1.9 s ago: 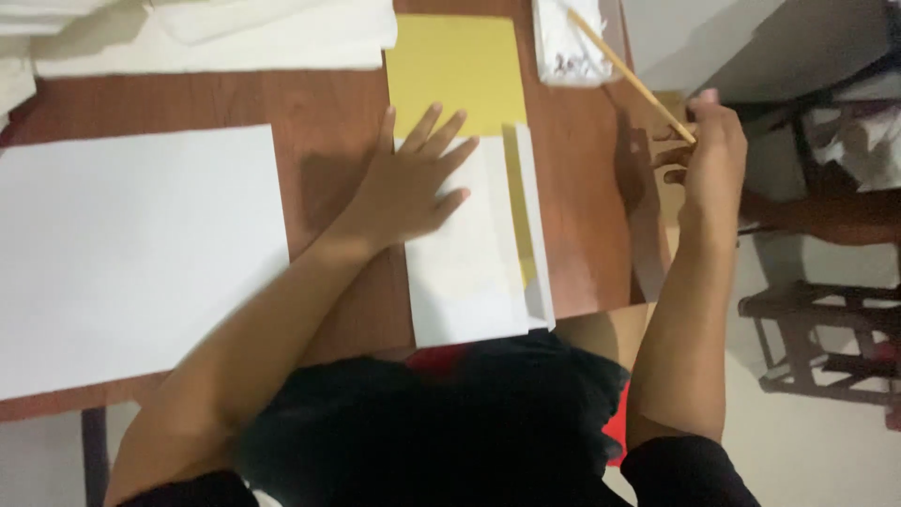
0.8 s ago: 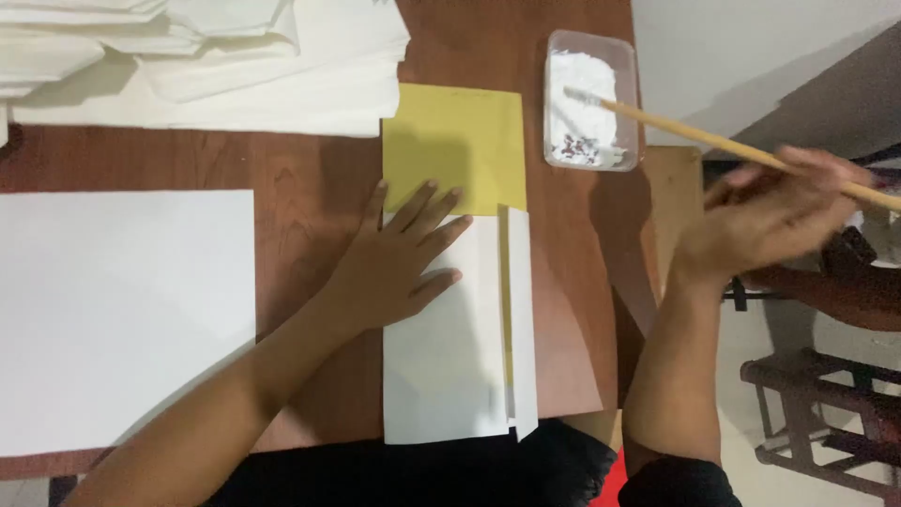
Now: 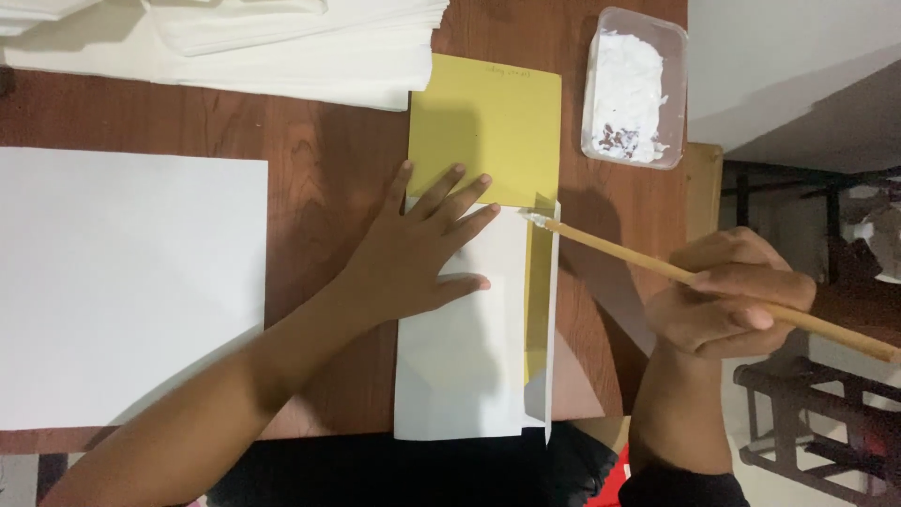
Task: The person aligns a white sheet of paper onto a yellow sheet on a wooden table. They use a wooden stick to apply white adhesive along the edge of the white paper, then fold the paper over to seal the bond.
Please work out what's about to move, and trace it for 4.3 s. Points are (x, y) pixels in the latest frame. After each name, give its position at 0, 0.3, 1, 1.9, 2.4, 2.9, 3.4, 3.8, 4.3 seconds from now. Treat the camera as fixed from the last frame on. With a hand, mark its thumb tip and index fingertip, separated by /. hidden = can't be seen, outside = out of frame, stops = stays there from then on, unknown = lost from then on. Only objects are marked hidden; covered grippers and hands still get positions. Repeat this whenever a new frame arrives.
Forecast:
wooden glue stick: (690, 279) (692, 286) (699, 276) (706, 267) (702, 307) (691, 301) (736, 208) (782, 166) (790, 177)
left hand: (487, 283)/(493, 209) (489, 289)/(493, 208) (491, 312)/(495, 208) (491, 314)/(496, 207) (492, 314)/(499, 209) (493, 311)/(499, 208) (496, 310)/(499, 205) (495, 312)/(497, 203) (493, 318)/(490, 216)
right hand: (758, 294)/(718, 286) (756, 292)/(722, 291) (779, 294)/(729, 281) (795, 239)/(775, 281) (776, 324)/(722, 300) (768, 315)/(709, 298) (799, 245)/(850, 263) (856, 194)/(809, 171) (887, 218)/(844, 185)

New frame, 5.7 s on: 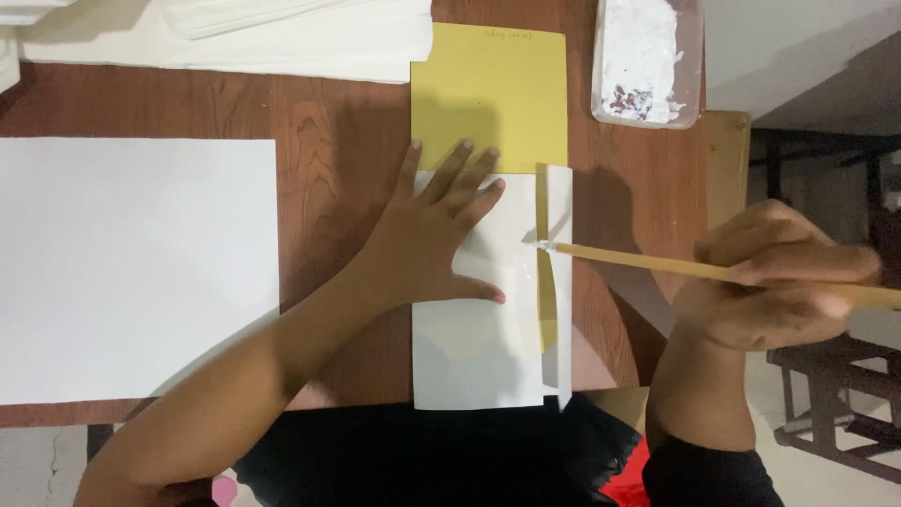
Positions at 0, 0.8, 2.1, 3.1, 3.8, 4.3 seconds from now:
wooden glue stick: (718, 272) (665, 367) (671, 402) (697, 384) (735, 365) (794, 339)
left hand: (505, 305)/(499, 184) (509, 309)/(495, 189) (510, 315)/(508, 202) (509, 346)/(508, 196) (511, 349)/(509, 200) (509, 333)/(486, 236)
right hand: (803, 308)/(785, 284) (710, 413)/(677, 376) (737, 458)/(686, 407) (745, 395)/(708, 374) (854, 432)/(804, 358) outside/(878, 376)

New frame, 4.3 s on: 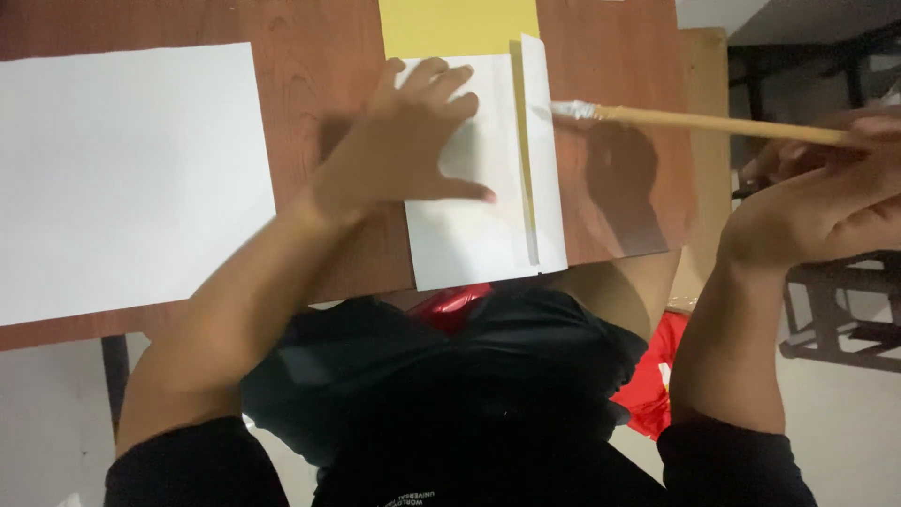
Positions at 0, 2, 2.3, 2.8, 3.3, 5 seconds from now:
wooden glue stick: (753, 128) (674, 190) (663, 101) (677, 214) (801, 35) (672, 106)
left hand: (494, 207)/(461, 118) (491, 226)/(451, 121) (490, 229)/(459, 123) (495, 216)/(461, 120) (470, 210)/(454, 127) (483, 224)/(462, 122)
right hand: outside/(832, 143) (779, 154)/(778, 194) (744, 41)/(702, 70) (753, 188)/(782, 184) (872, 68)/(878, 87) (732, 79)/(682, 99)

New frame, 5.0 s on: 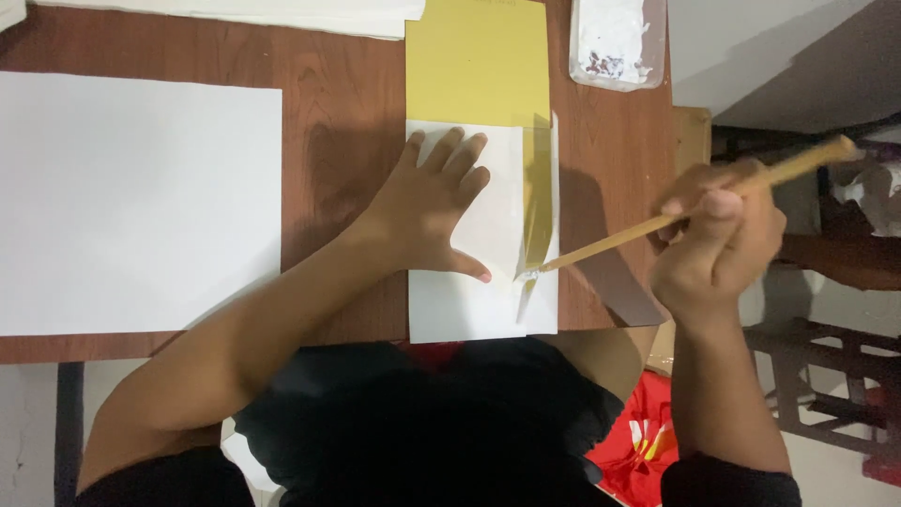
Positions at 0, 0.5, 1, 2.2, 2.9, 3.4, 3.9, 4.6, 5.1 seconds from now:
wooden glue stick: (676, 215) (680, 329) (670, 342) (816, 92) (780, 84) (662, 236) (668, 338) (653, 408) (825, 149)
left hand: (483, 283)/(474, 186) (486, 285)/(473, 189) (493, 285)/(470, 186) (484, 282)/(472, 187) (486, 284)/(470, 184) (487, 281)/(478, 182) (489, 280)/(479, 179) (489, 281)/(476, 181) (490, 280)/(486, 166)
right hand: (733, 207)/(685, 208) (728, 355)/(682, 351) (709, 358)/(680, 361) outside outside/(867, 84) (698, 217)/(661, 228) (716, 359)/(702, 373) (707, 459)/(657, 420) (873, 182)/(852, 161)

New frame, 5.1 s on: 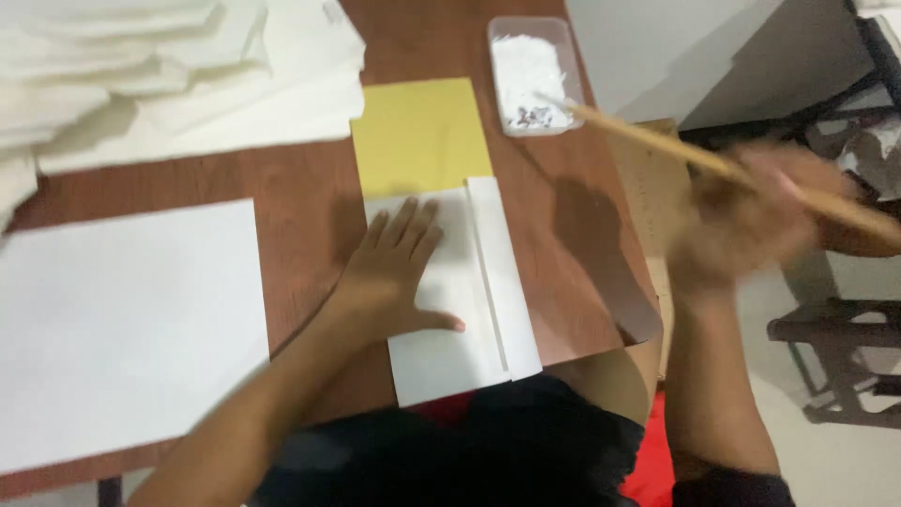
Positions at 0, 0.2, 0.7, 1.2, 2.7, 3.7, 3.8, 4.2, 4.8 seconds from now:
wooden glue stick: (711, 162) (650, 70) (597, 103) (559, 109) stops
left hand: (460, 331)/(436, 229) (461, 331)/(436, 233) (459, 331)/(436, 243) (444, 299)/(431, 222) (449, 290)/(430, 209) (465, 319)/(441, 214) (464, 318)/(445, 220) (473, 320)/(446, 222) (472, 322)/(446, 222)
right hand: (758, 184)/(742, 167) (677, 81)/(643, 86) (623, 119)/(611, 104) (583, 277)/(586, 241) (495, 371)/(496, 369) (540, 357)/(539, 359) (523, 363)/(525, 368) (492, 372)/(498, 373) (492, 370)/(497, 373)

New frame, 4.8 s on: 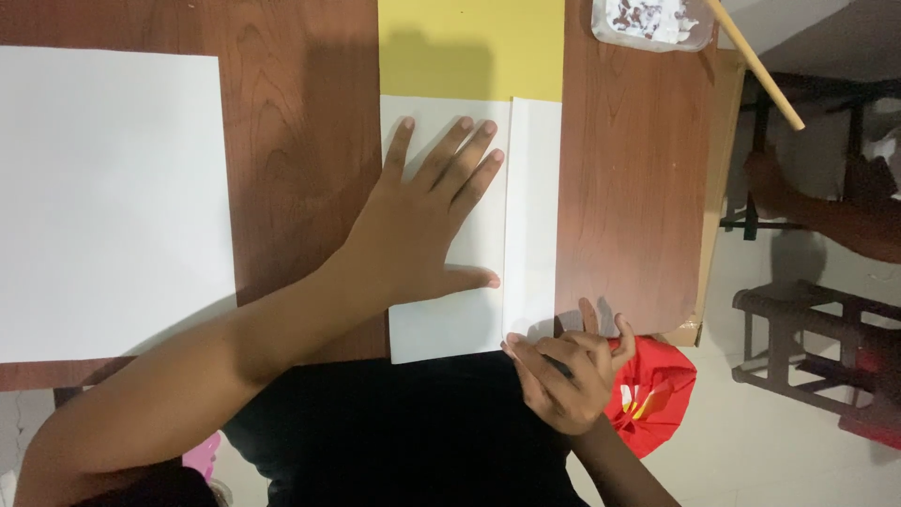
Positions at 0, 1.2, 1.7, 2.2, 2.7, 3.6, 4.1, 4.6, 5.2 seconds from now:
folded white paper sheet: (472, 225) (474, 234) (471, 238) (467, 242) (467, 241) (469, 253) (473, 249) (474, 262) (472, 282)
left hand: (501, 287)/(500, 154) (501, 290)/(496, 149) (497, 289)/(498, 155) (497, 291)/(495, 157) (498, 289)/(495, 157) (487, 186)/(515, 143) (500, 176)/(514, 135) (507, 168)/(495, 138) (447, 369)/(460, 329)
right hand: (507, 339)/(515, 347) (527, 344)/(526, 286) (544, 344)/(531, 240) (535, 274)/(523, 165) (512, 227)/(503, 131) (490, 453)/(501, 367) (468, 345)/(508, 249) (484, 446)/(514, 384) (536, 493)/(538, 467)

